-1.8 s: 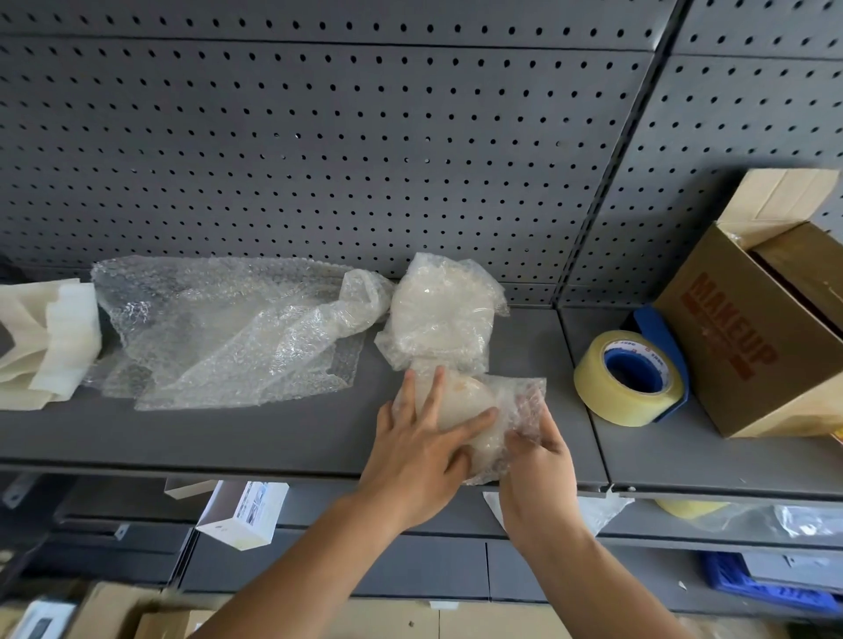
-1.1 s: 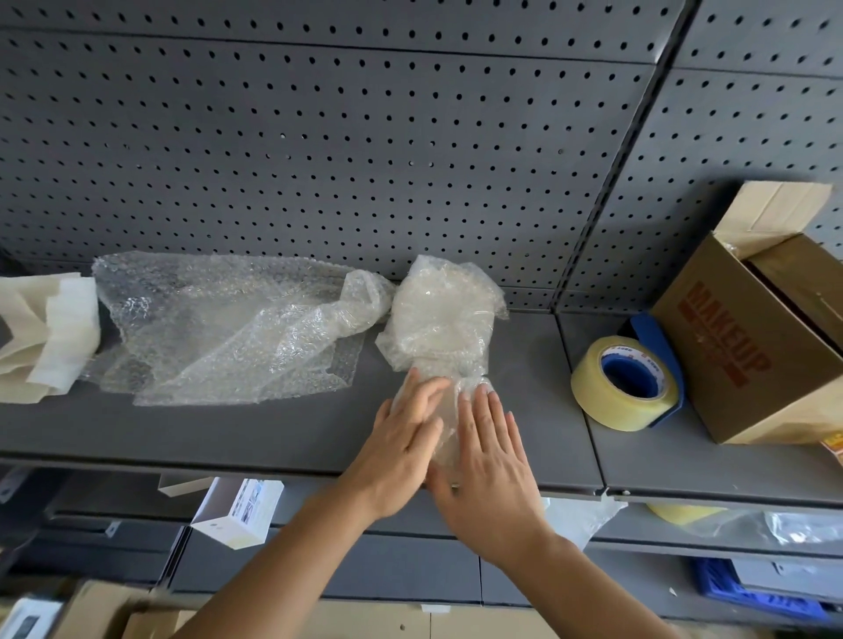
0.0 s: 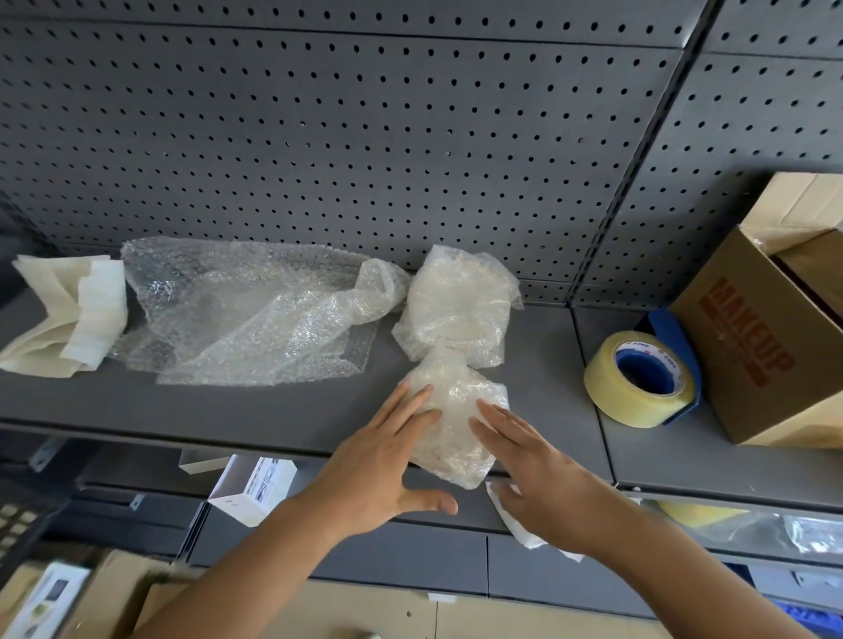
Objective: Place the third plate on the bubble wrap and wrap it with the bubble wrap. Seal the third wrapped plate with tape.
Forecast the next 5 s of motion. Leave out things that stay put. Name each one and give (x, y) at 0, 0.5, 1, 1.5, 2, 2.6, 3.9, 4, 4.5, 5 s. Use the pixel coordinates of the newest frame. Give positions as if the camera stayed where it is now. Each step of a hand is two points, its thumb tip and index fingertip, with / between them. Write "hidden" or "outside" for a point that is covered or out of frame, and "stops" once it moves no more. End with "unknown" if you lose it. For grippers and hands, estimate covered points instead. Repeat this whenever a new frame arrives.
bubble-wrapped plate: (452, 419) (447, 412) (450, 413) (449, 419) (438, 417) (446, 414) (454, 414) (450, 413) (461, 438) (444, 447)
blue tape dispenser with tape roll: (645, 374) (645, 374) (645, 374) (645, 374) (645, 374) (645, 374) (566, 371) (513, 375) (418, 378) (431, 405)
left hand: (461, 504)/(442, 403) (456, 453)/(458, 418) (438, 442)/(437, 445) (427, 438)/(421, 442) (423, 436)/(410, 369) (428, 435)/(426, 386) (447, 446)/(416, 411) (448, 445)/(417, 410) (452, 450)/(427, 413) (463, 448)/(413, 393)
right hand: (485, 473)/(470, 405) (466, 459)/(459, 453) (450, 456)/(443, 378) (481, 465)/(448, 419) (451, 417)/(456, 408) (465, 401)/(462, 383) (582, 351)/(561, 283) (528, 354)/(485, 292) (428, 354)/(383, 321) (432, 366)/(391, 357)

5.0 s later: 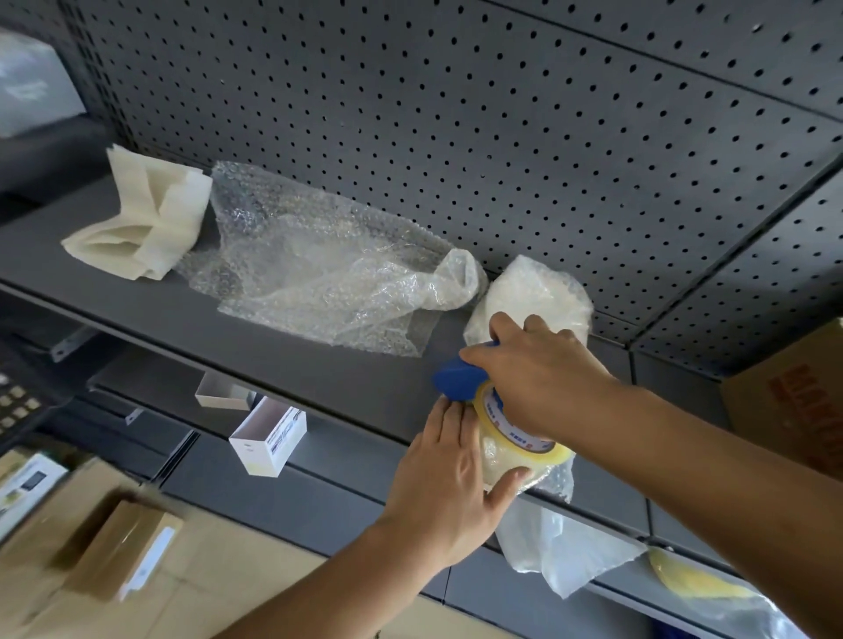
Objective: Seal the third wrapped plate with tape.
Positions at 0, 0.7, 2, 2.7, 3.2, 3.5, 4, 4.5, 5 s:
bubble-wrapped plate: (503, 456) (492, 448) (504, 451) (497, 438) (487, 424) (481, 409) (475, 404) (473, 392) (475, 402)
blue tape dispenser with tape roll: (503, 411) (511, 415) (548, 418) (549, 421) (558, 425) (572, 429) (598, 446) (626, 472) (636, 460)
left hand: (531, 464)/(476, 393) (456, 419)/(457, 426) (490, 404)/(494, 401) (476, 391)/(482, 397) (460, 394)/(465, 403) (454, 383)/(456, 388) (449, 376)/(462, 381) (445, 379)/(455, 373) (445, 382)/(421, 348)
right hand: (512, 373)/(467, 352) (510, 390)/(477, 346) (506, 379)/(484, 338) (506, 374)/(487, 349) (522, 383)/(504, 356) (534, 383)/(513, 352) (555, 400)/(531, 365) (598, 446)/(577, 418) (586, 406)/(551, 362)

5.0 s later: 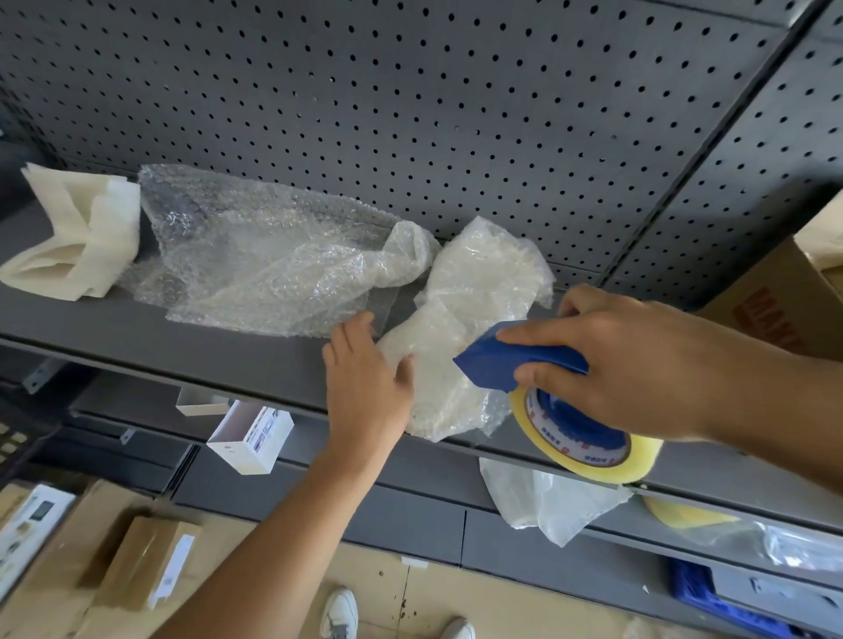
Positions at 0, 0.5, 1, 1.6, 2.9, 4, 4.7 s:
bubble-wrapped plate: (435, 372) (428, 366) (429, 365) (430, 362) (440, 376) (423, 314) (483, 300)
blue tape dispenser with tape roll: (569, 406) (569, 393) (575, 407) (573, 448) (557, 453) (633, 392) (593, 323)
left hand: (403, 357)/(373, 326) (491, 452)/(457, 392) (477, 415)/(452, 389) (459, 409)/(453, 407) (442, 354)/(427, 351) (407, 294)/(436, 290) (475, 326)/(488, 323)
right hand: (516, 359)/(485, 320) (510, 338)/(485, 305) (517, 344)/(494, 313) (539, 406)/(516, 350) (545, 457)/(524, 406) (658, 438)/(626, 344) (607, 338)/(592, 258)

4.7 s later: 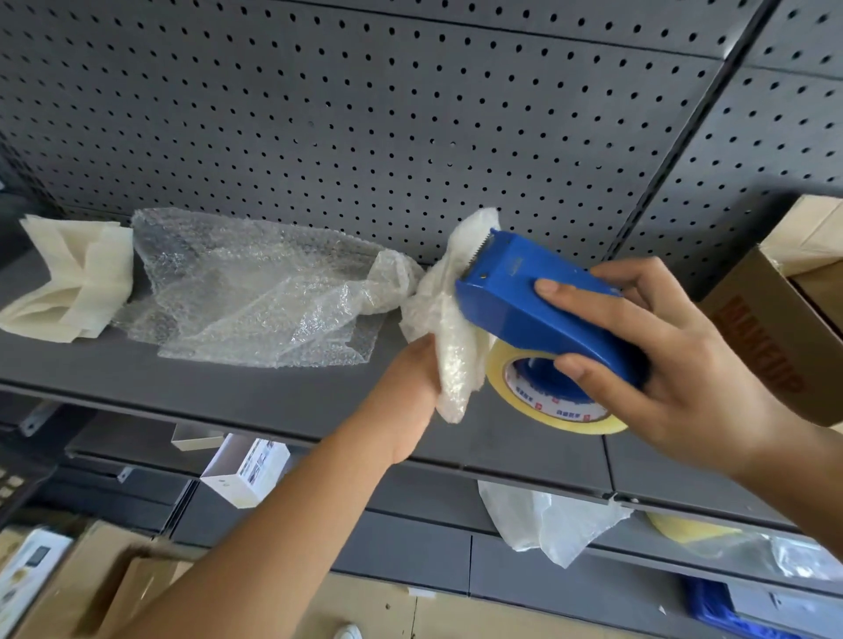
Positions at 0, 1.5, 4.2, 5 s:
bubble-wrapped plate: (461, 323) (409, 333) (401, 298) (413, 340)
blue tape dispenser with tape roll: (553, 343) (463, 345) (647, 337) (658, 351)
left hand: (454, 349)/(468, 345) (399, 302)/(388, 300) (381, 272)/(366, 257) (364, 302)/(378, 306)
right hand: (567, 357)/(548, 281) (441, 340)/(420, 274) (540, 335)/(538, 319) (700, 330)/(704, 309)

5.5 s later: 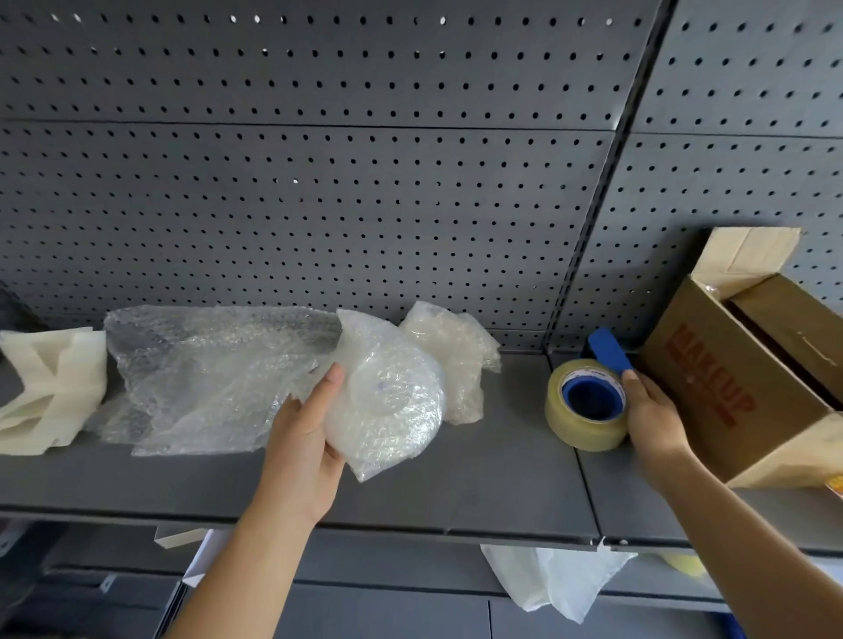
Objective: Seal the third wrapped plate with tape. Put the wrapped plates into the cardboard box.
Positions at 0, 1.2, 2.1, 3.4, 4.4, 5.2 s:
bubble-wrapped plate: (382, 394) (441, 334) (434, 336) (430, 314) stops
brown MAKEUP cardboard box: (748, 369) (748, 369) (748, 369) (810, 385) (479, 406) (402, 431)
left hand: (340, 368)/(349, 358) (461, 395)/(476, 339) (423, 360)/(419, 337) (472, 418)/(489, 397) (387, 525)/(382, 358) (177, 352)/(289, 298)
right hand: (628, 372)/(620, 368) (491, 332)/(476, 334) (515, 322)/(500, 316) (815, 371)/(815, 392) (539, 502)/(516, 370) (460, 444)/(452, 364)

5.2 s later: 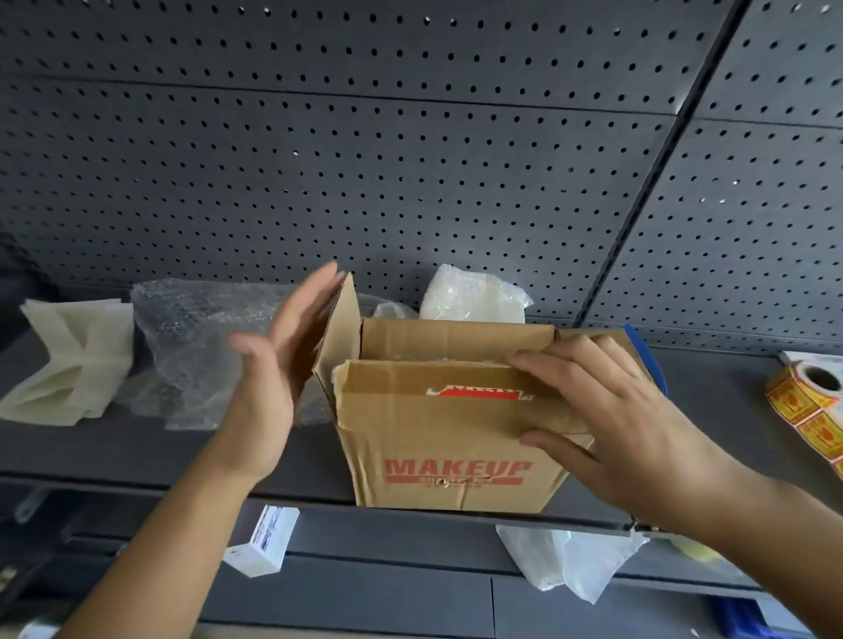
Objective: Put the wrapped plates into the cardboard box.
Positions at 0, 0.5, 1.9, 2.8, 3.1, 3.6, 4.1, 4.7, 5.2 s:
bubble-wrapped plate: (474, 300) (474, 300) (474, 300) (474, 300) (474, 300) (474, 300) (468, 280) (499, 259) (541, 205)
brown MAKEUP cardboard box: (461, 415) (472, 417) (481, 422) (478, 406) (479, 413) (476, 417) (477, 400) stops
left hand: (260, 329)/(348, 276) (349, 332)/(347, 335) (358, 393)/(360, 336) (356, 392)/(361, 333) (355, 390)/(365, 334) (354, 392)/(401, 370) (355, 392)/(399, 377) (359, 388)/(399, 366) (358, 382)/(393, 362)
right hand: (523, 429)/(516, 349) (558, 461)/(545, 475) (491, 372)/(478, 304) (483, 293)/(468, 267) (475, 325)/(475, 329) (477, 341)/(483, 358) (526, 307)/(521, 317) (527, 258)/(530, 227) (581, 195)/(600, 163)

